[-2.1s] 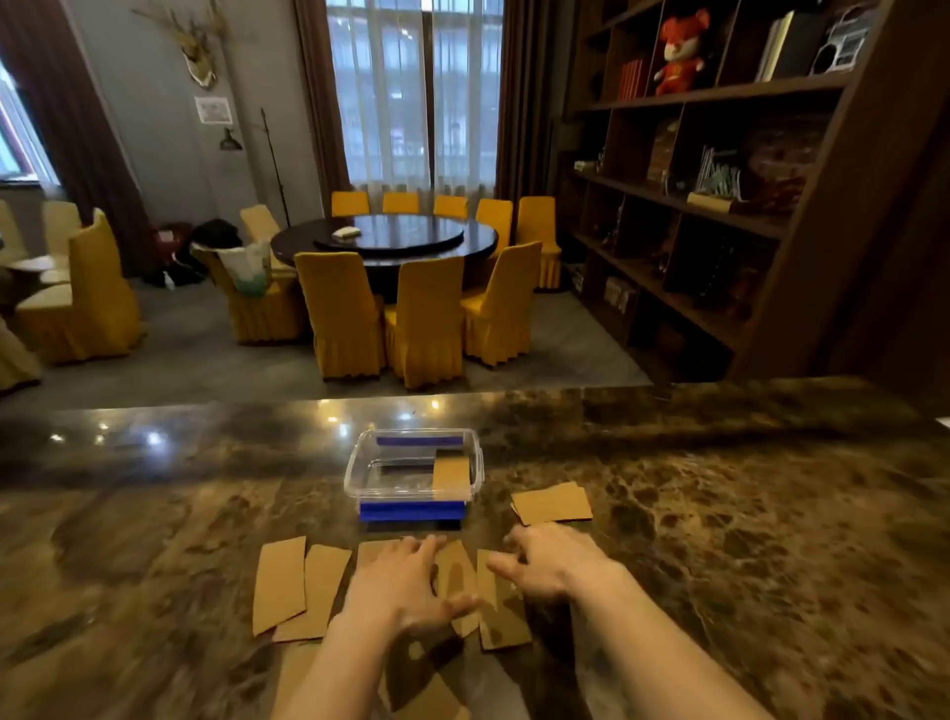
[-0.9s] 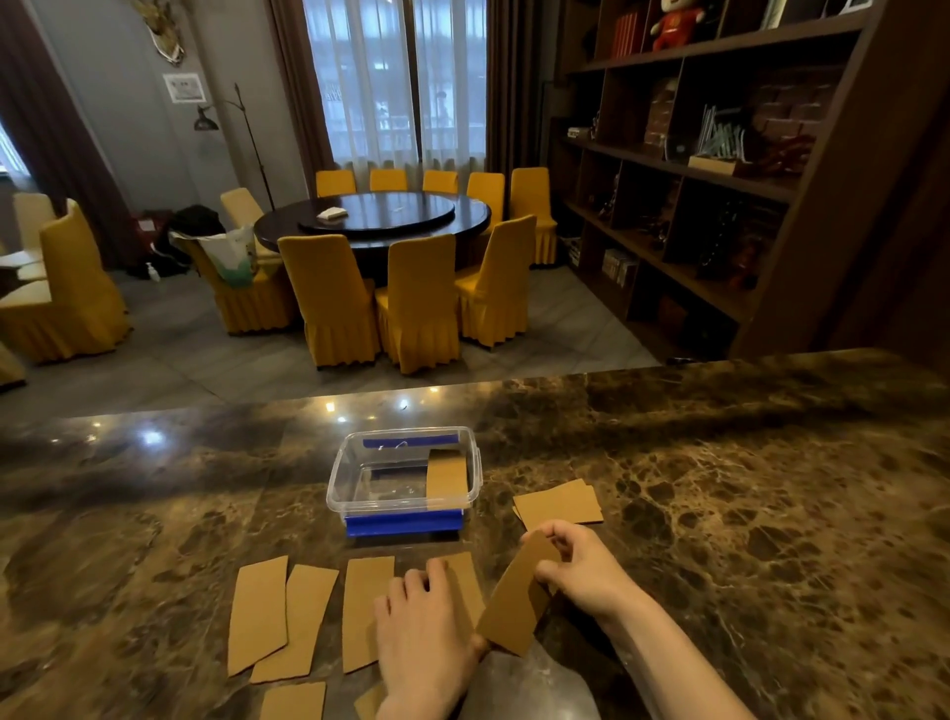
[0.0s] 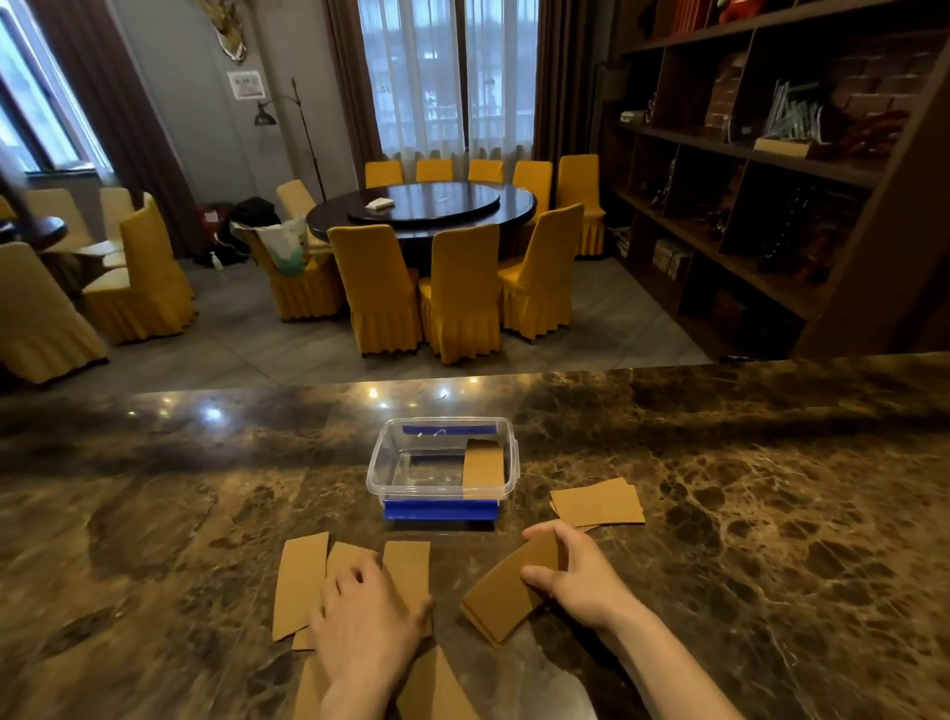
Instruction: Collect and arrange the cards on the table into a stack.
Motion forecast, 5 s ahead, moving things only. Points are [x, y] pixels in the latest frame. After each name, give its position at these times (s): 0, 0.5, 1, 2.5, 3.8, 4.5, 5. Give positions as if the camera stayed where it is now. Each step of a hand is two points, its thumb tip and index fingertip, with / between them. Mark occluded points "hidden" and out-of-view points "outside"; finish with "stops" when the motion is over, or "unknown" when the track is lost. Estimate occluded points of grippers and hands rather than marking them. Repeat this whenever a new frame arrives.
brown cardboard card stack: [511, 586] [489, 576] [482, 577] [450, 572] [483, 581] [443, 603] [459, 600]
brown cardboard card: [300, 583] [300, 583] [300, 583] [299, 557] hidden hidden hidden
brown cardboard card: [341, 569] [341, 569] [377, 567] hidden hidden hidden hidden
brown cardboard card: [408, 576] [465, 543] hidden hidden hidden hidden hidden
brown cardboard card: [309, 690] [309, 690] [309, 690] [309, 690] [309, 690] [328, 689] [341, 688]
left hand: [433, 584]/[377, 551] [433, 571]/[451, 539] [391, 583]/[359, 531] [325, 579]/[289, 543] [434, 719]/[430, 624] [419, 545]/[426, 513] [375, 684]/[296, 609]
right hand: [520, 566]/[523, 532] [500, 554]/[500, 533] [496, 561]/[498, 536] [465, 561]/[469, 535] [492, 571]/[503, 534] [458, 595]/[463, 557] [473, 585]/[477, 550]

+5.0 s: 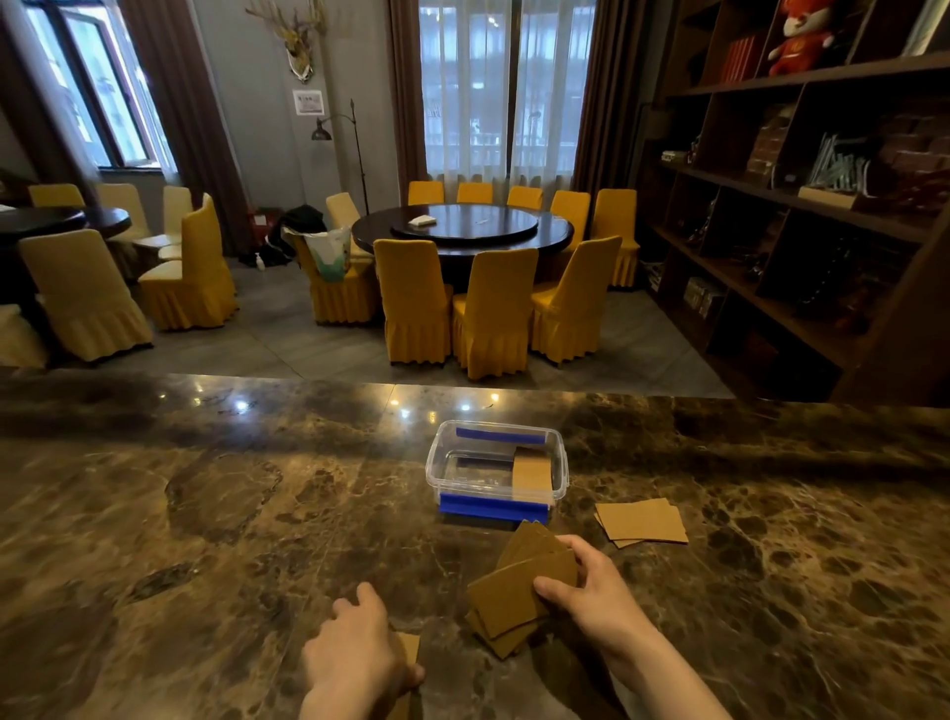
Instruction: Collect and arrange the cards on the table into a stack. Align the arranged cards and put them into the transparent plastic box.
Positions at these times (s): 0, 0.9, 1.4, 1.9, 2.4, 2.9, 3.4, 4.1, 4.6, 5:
brown cardboard card stack: [520, 588] [504, 563] [561, 550] [653, 508] [640, 513] [650, 516] [595, 543] [557, 569] stops
left hand: [434, 658]/[360, 583] [485, 562]/[480, 514] [556, 573]/[543, 539] [643, 510]/[620, 504] [630, 524]/[577, 500] [648, 535]/[614, 502] [587, 563]/[583, 515] [522, 533]/[524, 520] [509, 522]/[522, 518] [515, 522]/[531, 518]
right hand: [530, 577]/[535, 545] [517, 567]/[525, 512] [569, 554]/[579, 522] [666, 506]/[669, 513] [653, 502]/[678, 505] [661, 521]/[686, 509] [630, 513]/[616, 536] [587, 534]/[581, 559] [587, 528]/[581, 563] [595, 528]/[580, 559]

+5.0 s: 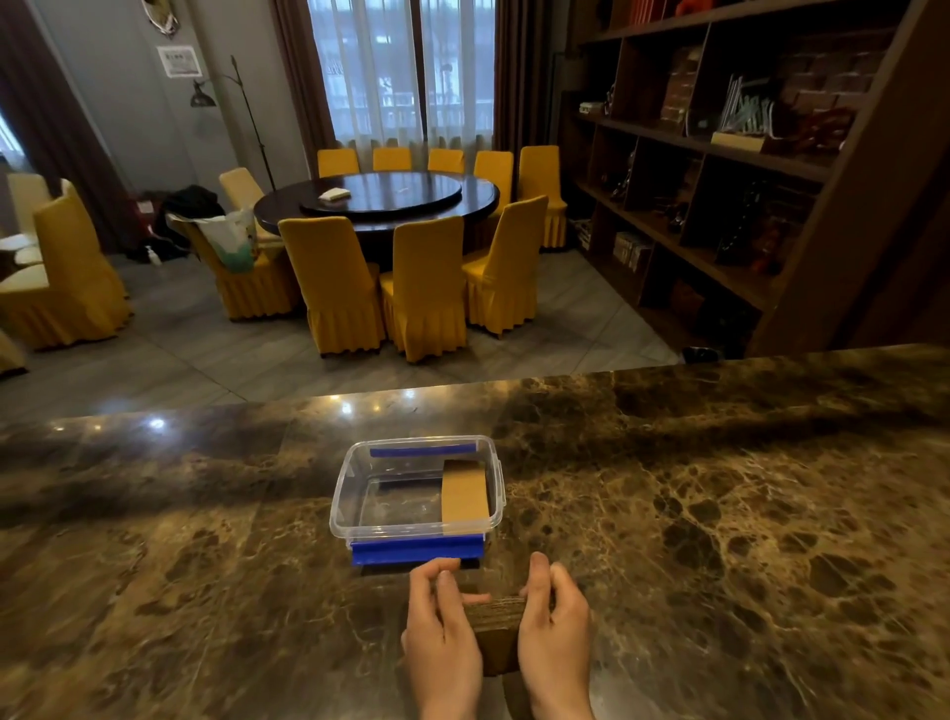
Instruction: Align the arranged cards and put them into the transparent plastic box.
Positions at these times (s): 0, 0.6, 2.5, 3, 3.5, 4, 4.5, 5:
brown cardboard card stack: [496, 629] [477, 583] hidden [508, 605] [487, 583] [420, 485] [411, 472] [410, 485]
left hand: [442, 571]/[460, 563] [497, 613]/[469, 563] unknown
right hand: [537, 559]/[523, 600] [533, 532]/[503, 520] unknown

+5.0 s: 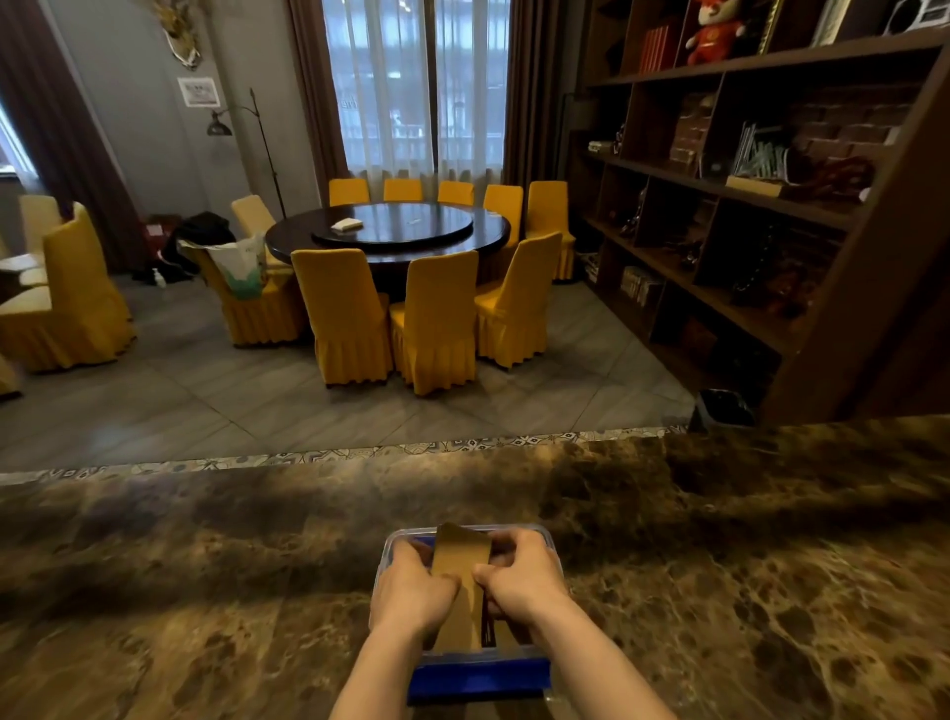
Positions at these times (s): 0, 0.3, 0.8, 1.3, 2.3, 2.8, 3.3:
left hand: [453, 580]/[431, 554] [444, 598]/[420, 571] [450, 599]/[433, 586] [447, 586]/[439, 578] [447, 580]/[443, 567] [453, 571]/[446, 547] [464, 574]/[456, 550]
right hand: [480, 567]/[487, 533] [472, 579]/[485, 549] [483, 583]/[491, 546] [491, 584]/[493, 543] [483, 579]/[481, 548] [483, 577]/[475, 550] [481, 575]/[483, 561]

